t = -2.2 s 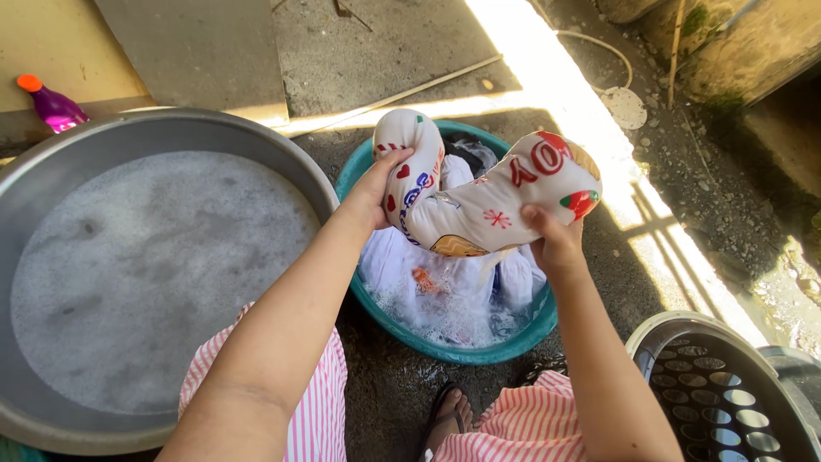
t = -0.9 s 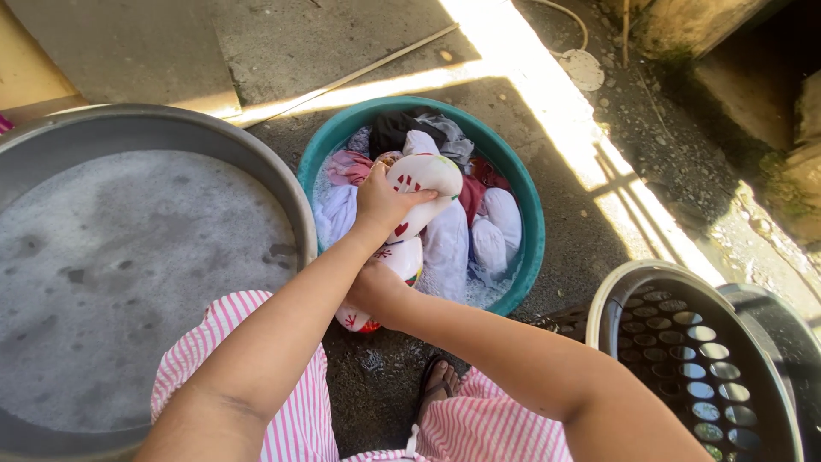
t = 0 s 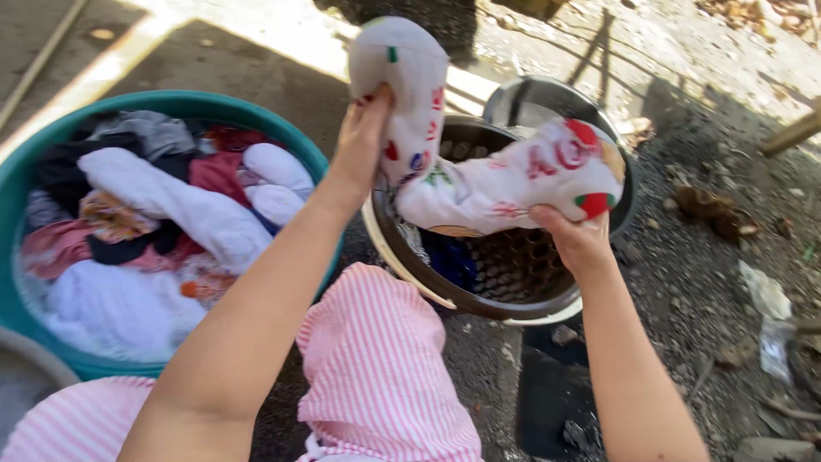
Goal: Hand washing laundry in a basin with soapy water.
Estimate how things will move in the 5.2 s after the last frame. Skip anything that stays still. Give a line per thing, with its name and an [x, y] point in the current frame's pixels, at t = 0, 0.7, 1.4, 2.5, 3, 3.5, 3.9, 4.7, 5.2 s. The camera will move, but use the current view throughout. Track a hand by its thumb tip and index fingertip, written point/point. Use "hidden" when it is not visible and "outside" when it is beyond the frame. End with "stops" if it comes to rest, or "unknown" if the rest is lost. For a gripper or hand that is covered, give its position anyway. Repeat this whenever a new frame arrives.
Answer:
white cloth with red Christmas print: [468, 190] [498, 282] stops
white garment: [186, 208] [220, 229] [201, 257] [192, 161] [175, 196] [53, 195] [143, 200] [133, 186] [169, 257]
left hand: [381, 95]/[387, 92] [222, 225]/[219, 226] [228, 273]/[229, 285] [208, 151]/[112, 150] [94, 205]/[157, 220] outside [111, 193]/[56, 172] outside/[96, 139] [87, 174]/[158, 163]
right hand: [525, 216]/[547, 168] [254, 215]/[252, 194] [245, 277]/[242, 236] [238, 264]/[271, 219] [252, 149]/[223, 134] [221, 234]/[204, 230] [205, 180]/[155, 196] [179, 214]/[144, 103] [166, 345]/[58, 276]

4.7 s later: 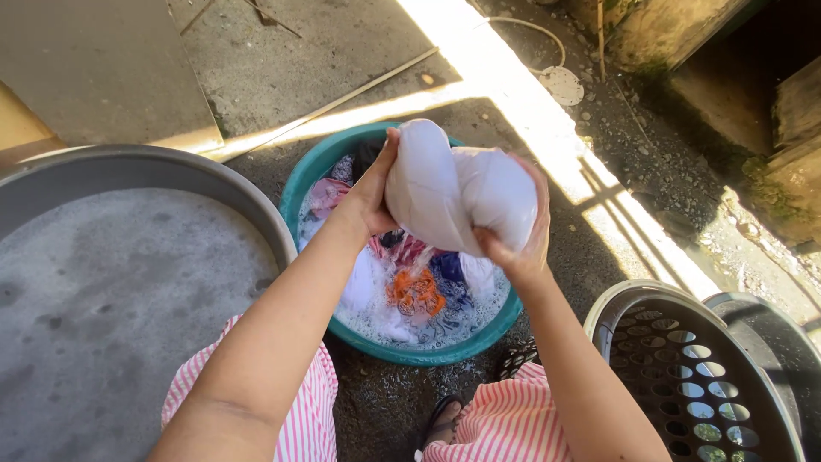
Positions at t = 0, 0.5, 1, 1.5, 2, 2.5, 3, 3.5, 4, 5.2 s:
white garment: [455, 193] [432, 247] [438, 268] [445, 264] [523, 232] [620, 399] stops
white garment: [478, 272] [478, 272] [478, 272] [478, 272] [478, 272] [478, 272] [479, 237] [459, 299] [474, 256] [413, 193]
left hand: [394, 131]/[438, 148] [427, 167]/[459, 182] [474, 224]/[477, 224] [475, 259]/[443, 218] [533, 183]/[521, 190] [595, 272]/[583, 238] [426, 282]/[412, 277] [406, 341]/[402, 317] [498, 228]/[491, 220] [387, 151]/[392, 143]
right hand: [481, 230]/[522, 157] [425, 311]/[429, 232] [417, 342]/[385, 302] [388, 317]/[370, 305] [538, 312]/[552, 281] [663, 348]/[696, 330] [447, 266]/[482, 240] [395, 335]/[396, 327] [424, 311]/[484, 268] [441, 234]/[418, 223]

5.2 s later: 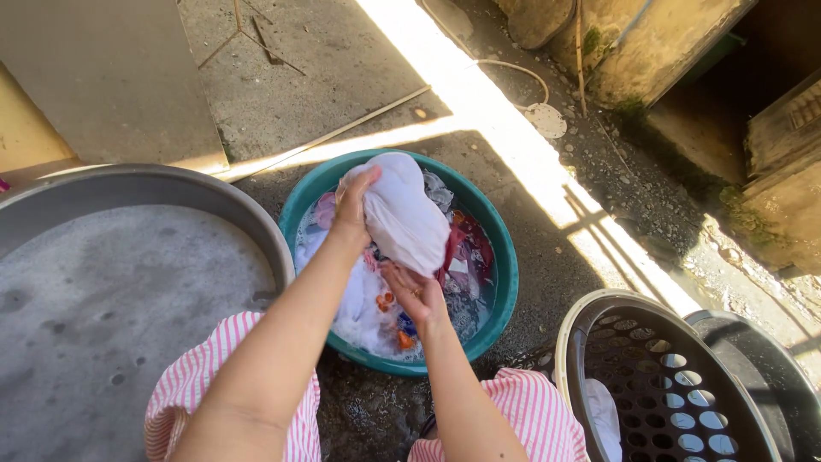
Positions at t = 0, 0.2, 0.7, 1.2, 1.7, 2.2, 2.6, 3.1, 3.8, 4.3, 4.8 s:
white garment: [400, 212] [406, 221] [415, 197] [414, 209] [415, 279] [408, 286] [392, 274] [648, 316] [632, 426] stops
orange and navy garment: [399, 321] [399, 321] [399, 321] [399, 321] [399, 321] [399, 321] [399, 321] [399, 321] [431, 317] [435, 315] [455, 275]
left hand: [374, 172]/[379, 165] [409, 194]/[411, 172] [370, 157]/[404, 162] [385, 171]/[415, 176] [434, 205]/[444, 224] [449, 237]/[443, 250] [411, 211]/[409, 221] [607, 225]/[596, 248] [401, 307]/[411, 296] [444, 291]/[433, 277] [475, 217]/[464, 211]
right hand: [429, 251]/[407, 241] [437, 232]/[388, 224] [493, 191]/[462, 172] [440, 209]/[446, 154] [399, 320]/[388, 271] [386, 356]/[361, 325] [400, 334]/[378, 303] [721, 339]/[731, 342] [427, 303]/[425, 302] [448, 334]/[461, 288] [422, 274]/[433, 264]

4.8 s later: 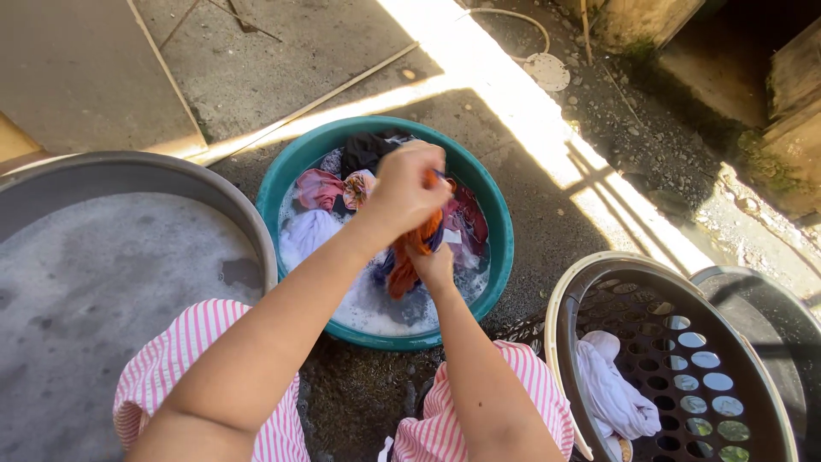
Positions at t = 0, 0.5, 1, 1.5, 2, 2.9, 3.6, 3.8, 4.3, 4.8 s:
orange and navy garment: [416, 244] [412, 221] [379, 186] [418, 226] [383, 182] [386, 296] [636, 295] [573, 335] stops
dusty red garment: [462, 218] [462, 218] [462, 218] [462, 218] [462, 218] [462, 218] [462, 218] [462, 218] [418, 222] [405, 236]
left hand: [437, 181]/[425, 174] [366, 210]/[387, 208] [360, 149]/[361, 147] [429, 219]/[421, 197] [350, 135]/[383, 149] [411, 267]/[408, 258] [648, 243]/[631, 246] [582, 255]/[551, 205] [389, 255]/[385, 248] [390, 289]/[389, 285]
right hand: [401, 244]/[413, 233] [437, 207]/[414, 202] [406, 227]/[402, 215] [407, 206]/[376, 200] [383, 178]/[394, 145] [338, 322]/[332, 315] [706, 306]/[696, 309] [651, 289]/[698, 302] [421, 249]/[421, 229] [399, 306]/[403, 294]

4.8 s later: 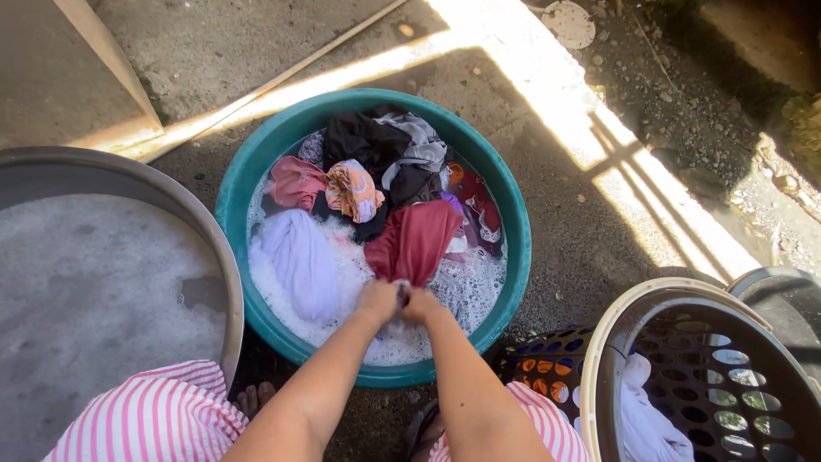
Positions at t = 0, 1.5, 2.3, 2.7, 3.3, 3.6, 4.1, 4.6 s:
dusty red garment: [410, 244] [461, 267] [368, 214] [353, 245] [391, 238] [401, 251] [404, 329] [609, 297]
left hand: [391, 297]/[389, 290] [537, 238]/[523, 210] [259, 170]/[359, 148] [373, 196]/[373, 183] [349, 180]/[377, 183] [393, 190]/[410, 192] [449, 274]/[441, 276] [605, 230]/[606, 250]
right hand: [402, 315]/[406, 299] [408, 279]/[431, 247] [424, 199]/[394, 185] [426, 248]/[347, 271] [436, 202]/[416, 188] [403, 258]/[420, 229] [372, 398]/[345, 385] [672, 305]/[668, 296]

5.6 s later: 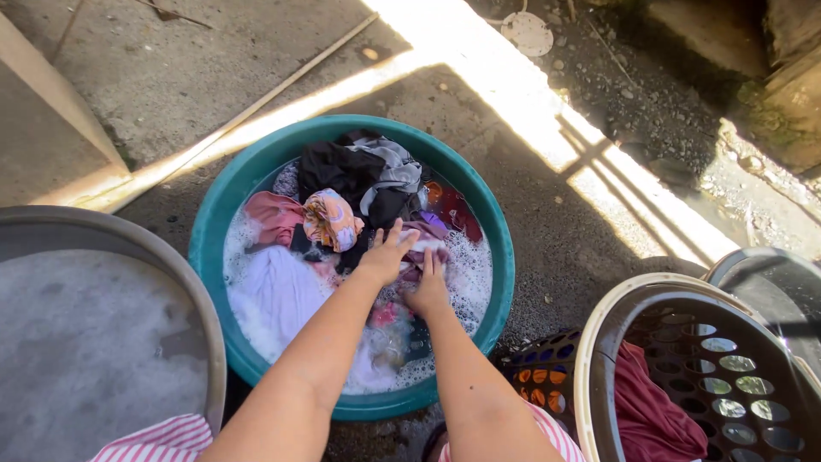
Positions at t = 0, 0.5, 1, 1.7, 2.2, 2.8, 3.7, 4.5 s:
maroon and white striped garment: [422, 246] [378, 328] [400, 282] [331, 214] [397, 276] [355, 242] [599, 273] [609, 364]
dark gray garment: hidden [354, 286] [354, 286] [354, 286] [354, 286] [354, 286] [354, 286] [367, 255]
left hand: [391, 261]/[415, 236] [375, 350]/[375, 349] [429, 257]/[432, 259] [228, 210]/[265, 204] [384, 318]/[374, 282] [306, 220]/[327, 236] [577, 232]/[600, 256] [369, 272]/[372, 255]
right hand: [402, 289]/[430, 249] [385, 357]/[393, 342] [364, 317]/[385, 283] [350, 229]/[328, 222] [386, 259]/[336, 259] [334, 250]/[348, 241] [650, 321]/[711, 322] [381, 323]/[384, 312]

